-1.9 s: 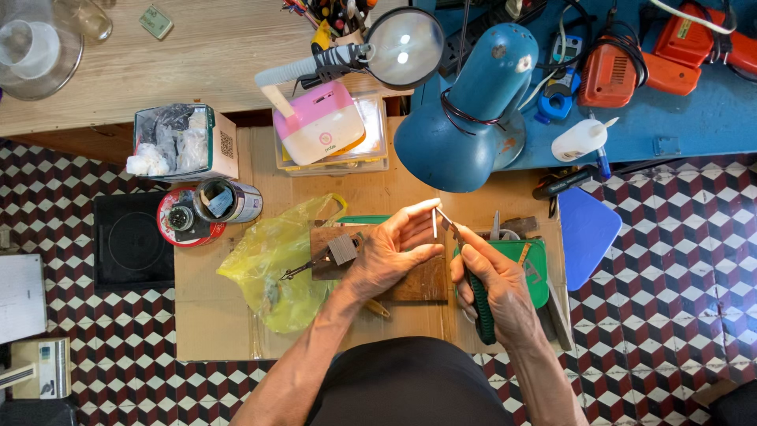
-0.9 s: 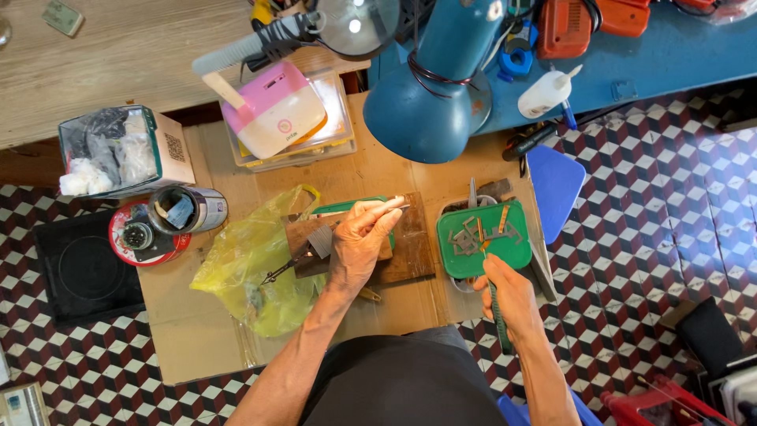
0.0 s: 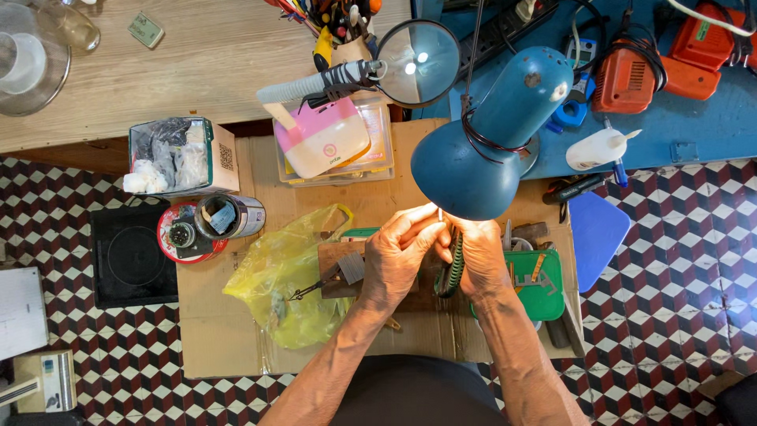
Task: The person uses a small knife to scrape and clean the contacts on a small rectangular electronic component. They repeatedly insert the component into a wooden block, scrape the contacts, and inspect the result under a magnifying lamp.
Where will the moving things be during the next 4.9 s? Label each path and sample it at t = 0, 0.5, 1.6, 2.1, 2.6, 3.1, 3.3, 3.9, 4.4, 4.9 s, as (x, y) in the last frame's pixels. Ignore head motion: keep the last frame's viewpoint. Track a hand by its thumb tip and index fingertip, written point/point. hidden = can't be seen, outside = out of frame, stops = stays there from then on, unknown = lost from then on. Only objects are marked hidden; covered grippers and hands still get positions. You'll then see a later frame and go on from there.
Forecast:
green-handled utility knife: (453, 260) (456, 261) (458, 263) (457, 265) (449, 292) (443, 302) (449, 305) (453, 301) (448, 300) (417, 264)
small transformer with black cord: (350, 267) (350, 267) (350, 267) (350, 267) (350, 267) (354, 261) (354, 256) (359, 252) (365, 254) (371, 262)
E-shaped metal plate: (440, 214) (442, 217) (442, 221) (440, 222) (426, 268) (418, 272) (424, 277) (427, 271) (417, 267) (390, 256)
left hand: (437, 229)/(436, 207) (437, 228)/(438, 207) (436, 236)/(437, 213) (436, 237)/(437, 215) (398, 291)/(391, 266) (365, 274)/(353, 243) (366, 272)/(353, 239) (365, 260)/(366, 245) (378, 268)/(370, 244) (381, 273)/(368, 244)
right hand: (450, 205)/(445, 213) (452, 207)/(445, 214) (448, 209)/(435, 207) (449, 208)/(435, 208) (432, 257)/(420, 258) (428, 268)/(421, 269) (432, 273)/(427, 273) (438, 271)/(430, 268) (428, 270)/(423, 271) (394, 256)/(400, 255)

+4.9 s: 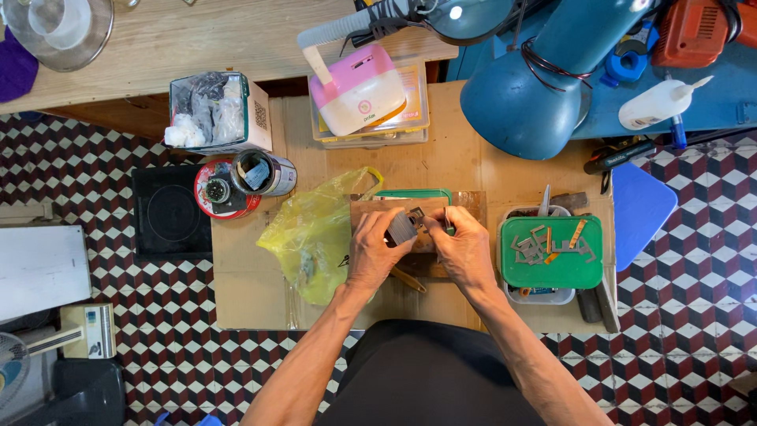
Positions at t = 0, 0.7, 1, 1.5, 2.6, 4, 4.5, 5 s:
green-handled utility knife: (451, 231) (433, 222) (436, 226) (441, 232) (469, 296) (485, 260) stops
E-shaped metal plate: hidden hidden hidden hidden hidden (538, 266) (508, 279) (484, 269)
left hand: (412, 239)/(399, 209) (417, 241)/(402, 211) (414, 244)/(398, 211) (416, 243)/(404, 205) (416, 248)/(394, 202) (501, 277)/(495, 251) (501, 274)/(501, 252) (473, 264)/(487, 253)
right hand: (427, 221)/(432, 221) (421, 221)/(430, 220) (414, 228)/(422, 223) (423, 227)/(431, 234) (453, 285)/(460, 275) (534, 279)/(538, 281) (511, 294)/(519, 287) (554, 272)/(555, 267)

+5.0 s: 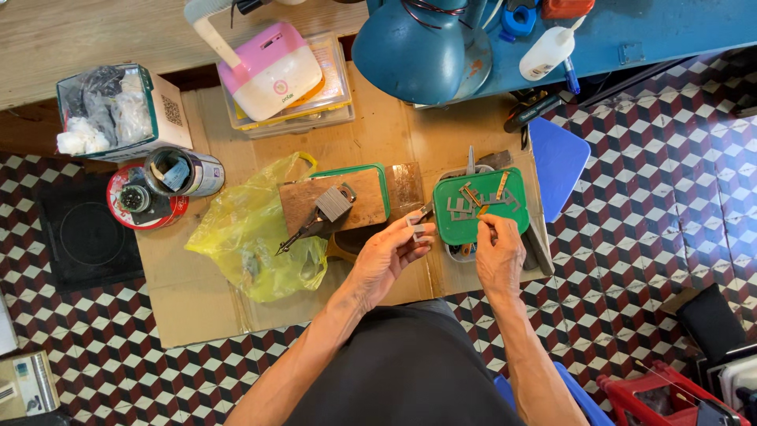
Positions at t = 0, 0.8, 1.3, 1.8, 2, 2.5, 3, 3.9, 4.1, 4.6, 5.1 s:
E-shaped metal plate: (418, 231) (429, 230) (447, 224) (444, 234) (415, 246) (434, 240) (445, 224) (397, 141) (399, 120) (391, 118) (339, 156)
left hand: (405, 227)/(420, 216) (426, 233)/(429, 229) (444, 228)/(442, 220) (441, 239)/(442, 231) (409, 236)/(416, 235) (432, 242)/(436, 240) (436, 232)/(448, 226) (397, 165)/(392, 138) (394, 144)/(390, 118) (393, 132)/(387, 113) (333, 159)/(343, 164)
right hand: (482, 223)/(483, 218) (459, 216)/(463, 200) (476, 224)/(481, 220) (477, 240)/(476, 230) (510, 220)/(513, 212) (489, 208)/(494, 199) (447, 234)/(438, 230) (399, 161)/(405, 147) (399, 137)/(402, 127) (398, 129)/(396, 120) (400, 248)/(403, 254)

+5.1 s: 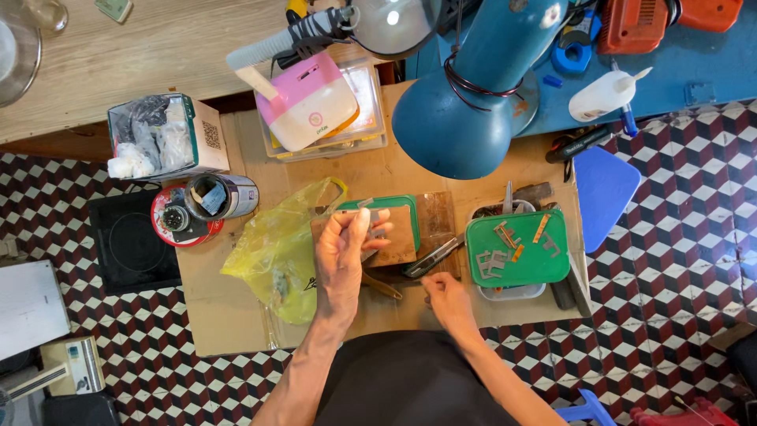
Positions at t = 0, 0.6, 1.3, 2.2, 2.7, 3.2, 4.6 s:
green-handled utility knife: (433, 257) (431, 289) (467, 274) stops
E-shaped metal plate: (368, 209) (344, 229) (439, 185) (439, 180) (438, 181) (439, 183) (444, 185)
left hand: (362, 215)/(372, 216) (348, 255)/(340, 226) (440, 203)/(434, 181) (438, 197)/(433, 177) (438, 197)/(432, 178) (441, 197)/(432, 179) (445, 196)/(436, 179)
right hand: (425, 279)/(428, 284) (430, 283)/(437, 271) (465, 227)/(447, 189) (468, 220)/(447, 186) (467, 224)/(446, 189) (469, 226)/(445, 190) (473, 225)/(451, 188)

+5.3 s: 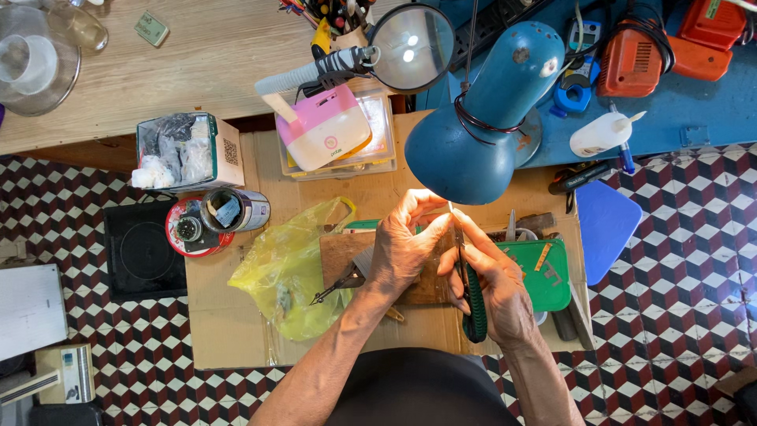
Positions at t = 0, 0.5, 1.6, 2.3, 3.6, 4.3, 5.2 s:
green-handled utility knife: (471, 289) (471, 290) (440, 286) (427, 263) stops
small transformer with black cord: (364, 263) (364, 263) (364, 263) (364, 263) (386, 284) stops
E-shaped metal plate: (450, 207) (450, 208) (335, 265) (399, 284) (411, 274) stops
left hand: (449, 217)/(443, 202) (450, 221)/(444, 204) (340, 275)/(332, 258) (388, 293)/(369, 267) (376, 277)/(393, 263) (381, 277)/(398, 266) (384, 281)/(398, 259)
right hand: (474, 248)/(456, 211) (474, 251)/(457, 213) (436, 275)/(443, 257) (411, 297)/(413, 283) (426, 285)/(425, 273) (424, 287)/(424, 276) (421, 291)/(418, 276)

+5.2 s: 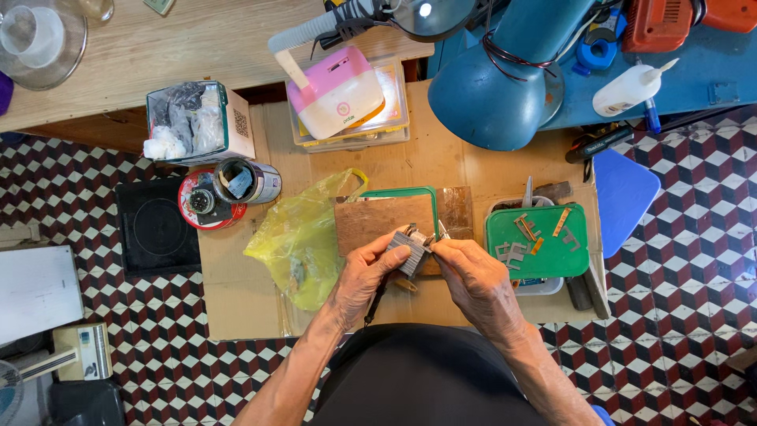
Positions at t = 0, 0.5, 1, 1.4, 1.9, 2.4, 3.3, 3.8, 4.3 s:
small transformer with black cord: (407, 251) (405, 248) (402, 246) (395, 231) (391, 224) (401, 230) (393, 229) stops
thin rusty metal plate: (525, 227) (525, 227) (525, 227) (525, 227) (525, 227) (525, 227) (525, 227) (527, 228) (542, 247)
left hand: (400, 251)/(413, 231) (402, 248)/(403, 222) (409, 252)/(399, 222) (411, 254)/(388, 207) (406, 238)/(393, 208) (398, 231)/(397, 211) (376, 216)/(363, 187) (493, 279)/(493, 247) (535, 264)/(535, 226)
right hand: (438, 261)/(436, 245) (431, 267)/(436, 241) (425, 266)/(427, 239) (416, 256)/(412, 231) (419, 255)/(416, 224) (436, 241)/(437, 226) (519, 240)/(537, 230) (527, 237)/(530, 233) (551, 242)/(536, 245)

